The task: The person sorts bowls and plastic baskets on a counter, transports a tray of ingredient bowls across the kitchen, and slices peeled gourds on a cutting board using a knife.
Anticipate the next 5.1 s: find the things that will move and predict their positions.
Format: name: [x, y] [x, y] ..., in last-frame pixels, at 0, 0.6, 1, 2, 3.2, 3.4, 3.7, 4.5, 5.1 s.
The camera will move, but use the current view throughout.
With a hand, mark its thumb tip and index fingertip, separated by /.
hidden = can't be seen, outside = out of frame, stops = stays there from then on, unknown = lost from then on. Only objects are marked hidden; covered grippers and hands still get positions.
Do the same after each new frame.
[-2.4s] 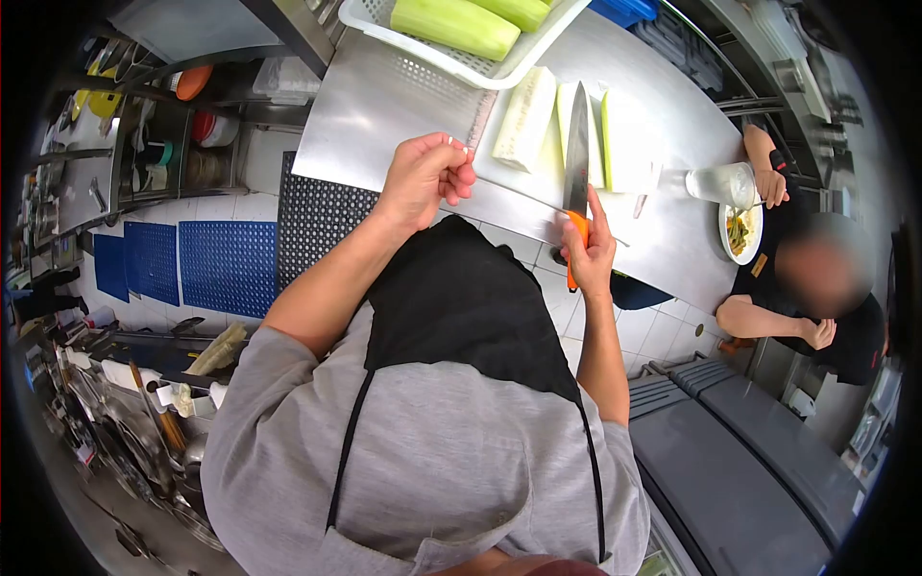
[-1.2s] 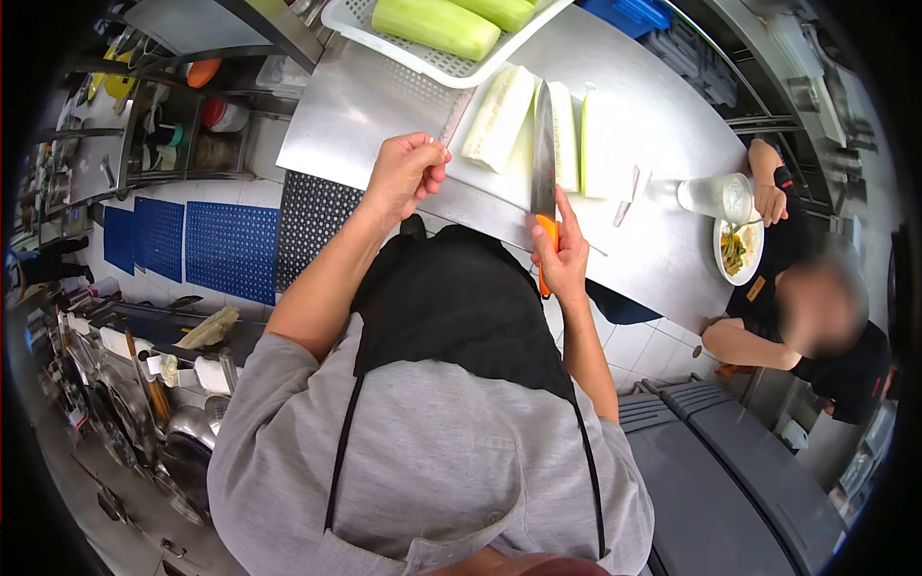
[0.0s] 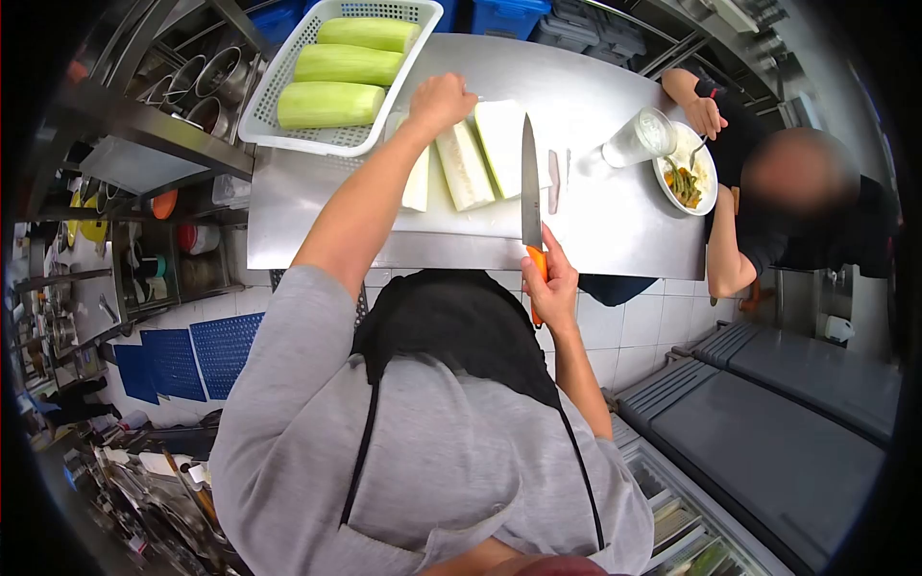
orange-handled knife: [532, 219] [525, 210] [561, 212] [556, 195] [558, 177] [539, 187] [528, 185] [529, 181] [529, 193]
peeled gourd piece: [501, 147] [501, 147] [511, 131] [511, 133] [509, 155] [506, 156] [504, 156] [506, 162] [504, 166]
left hand: [464, 97]/[461, 95] [476, 189]/[461, 136] [516, 183]/[519, 135] [511, 142]/[470, 100] [480, 147]/[470, 106] [484, 140]/[474, 94] [499, 147]/[479, 105] [494, 153]/[505, 106] [485, 146]/[517, 119]
right hand: [524, 257]/[539, 224] [524, 252]/[536, 215] [553, 252]/[570, 220] [552, 225]/[563, 196] [554, 205]/[568, 171] [539, 208]/[549, 168] [529, 207]/[532, 167] [529, 189]/[523, 155] [533, 208]/[525, 174]

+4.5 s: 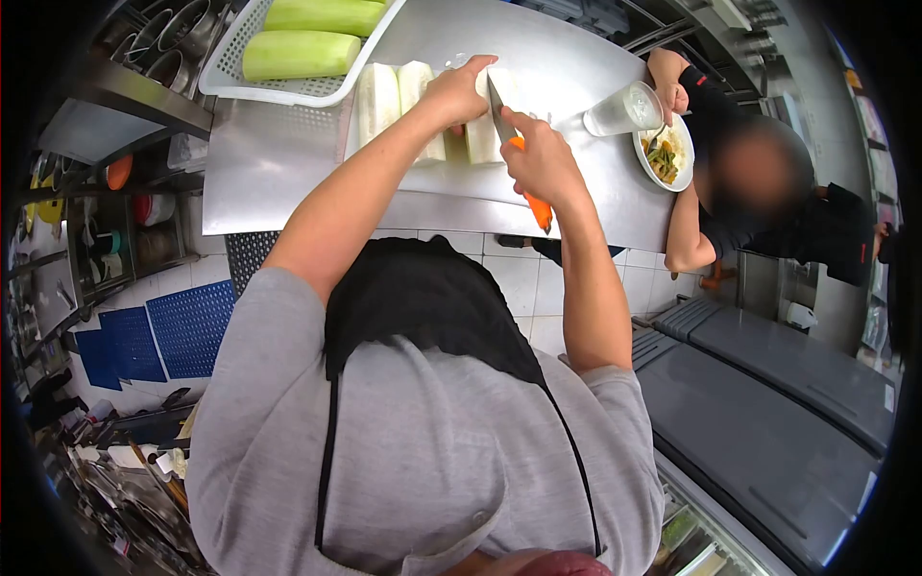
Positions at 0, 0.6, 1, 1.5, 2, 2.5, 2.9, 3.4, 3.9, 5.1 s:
orange-handled knife: [511, 141] [512, 154] [515, 231] [534, 267] [524, 263] [523, 253] [523, 250] [525, 253] [510, 169] [501, 161]
peeled gourd piece: [486, 121] [484, 124] [476, 124] [466, 123] [468, 49] [457, 34] [450, 29] stops
peeled gourd piece: hidden hidden [510, 120] [510, 120] [510, 120] [510, 120] [519, 117] [527, 77] [521, 70] [521, 70]
left hand: [474, 110]/[489, 64] [465, 103]/[500, 79] [469, 108]/[497, 78] [484, 117]/[475, 54] [474, 37]/[432, 10] [459, 40]/[427, 2] [500, 119]/[534, 123] [513, 84]/[536, 58] [380, 149]/[358, 114] [369, 147]/[344, 113]
right hand: [512, 149]/[506, 114] [516, 169]/[507, 134] [523, 265]/[522, 221] [543, 301]/[543, 255] [533, 299]/[531, 254] [530, 288]/[529, 244] [531, 284]/[528, 243] [533, 285]/[533, 243] [521, 214]/[524, 178] [499, 196]/[504, 165]

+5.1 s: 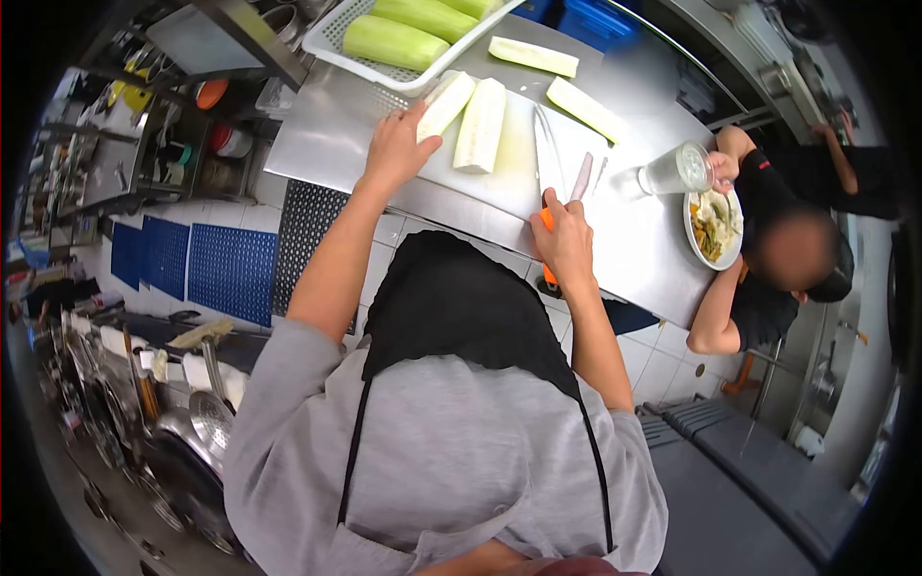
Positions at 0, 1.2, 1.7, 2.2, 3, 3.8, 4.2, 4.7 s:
orange-handled knife: [547, 187] [541, 228] [564, 121] [556, 188] [546, 215] [538, 226] [537, 230] [536, 241]
peeled gourd quarter: [444, 108] [402, 118] stops
peeled gourd quarter: [480, 125] [472, 105] [445, 142] [488, 149] [503, 138] stops
left hand: [432, 139]/[419, 104] [456, 124]/[461, 124] [430, 182]/[439, 144] [481, 173]/[462, 138] [496, 166]/[499, 138] [494, 170]/[500, 146] stops
right hand: [538, 219]/[550, 192] [570, 249]/[567, 234] [579, 142]/[582, 134] [552, 196]/[552, 186] [546, 218]/[554, 185] [543, 234]/[549, 189] [545, 237]/[545, 193] [543, 247]/[541, 206]

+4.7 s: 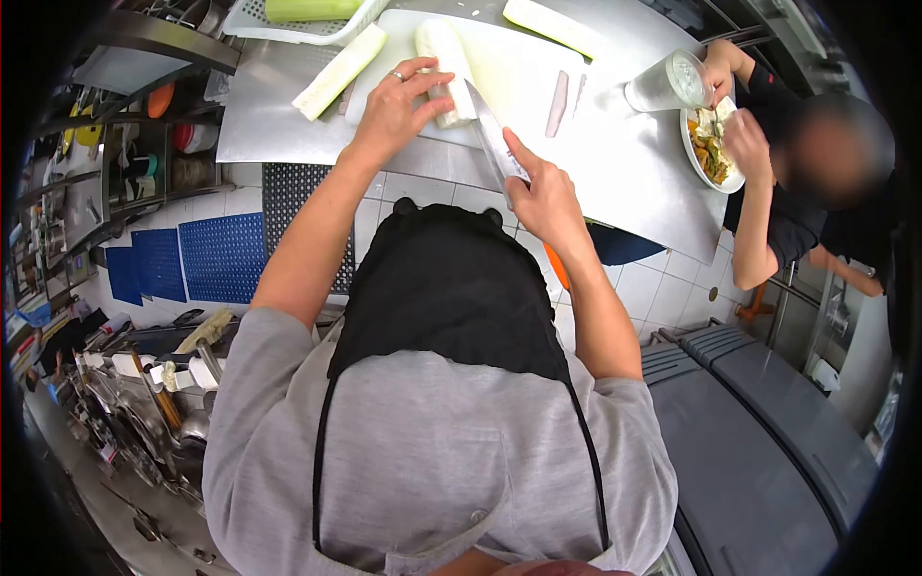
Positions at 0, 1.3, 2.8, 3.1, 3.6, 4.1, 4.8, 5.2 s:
orange-handled knife: [510, 176] [506, 194] [530, 207] [531, 184] [520, 157] [522, 164] [521, 178] [520, 196]
peeled gourd quarter: [447, 73] [450, 73] [456, 86] [445, 93] [445, 88] stops
left hand: [450, 104]/[451, 79] [432, 114]/[458, 78] [407, 82]/[449, 57] [421, 112]/[428, 71] [433, 127]/[428, 80] [429, 138]/[428, 79] [427, 140]/[429, 80] [432, 132]/[431, 78]
right hand: [518, 182]/[510, 136] [507, 198]/[500, 150] [527, 210]/[524, 163] [528, 186]/[530, 138] [515, 150]/[514, 105] [519, 159]/[511, 116] [517, 173]/[507, 128] [513, 188]/[500, 142]

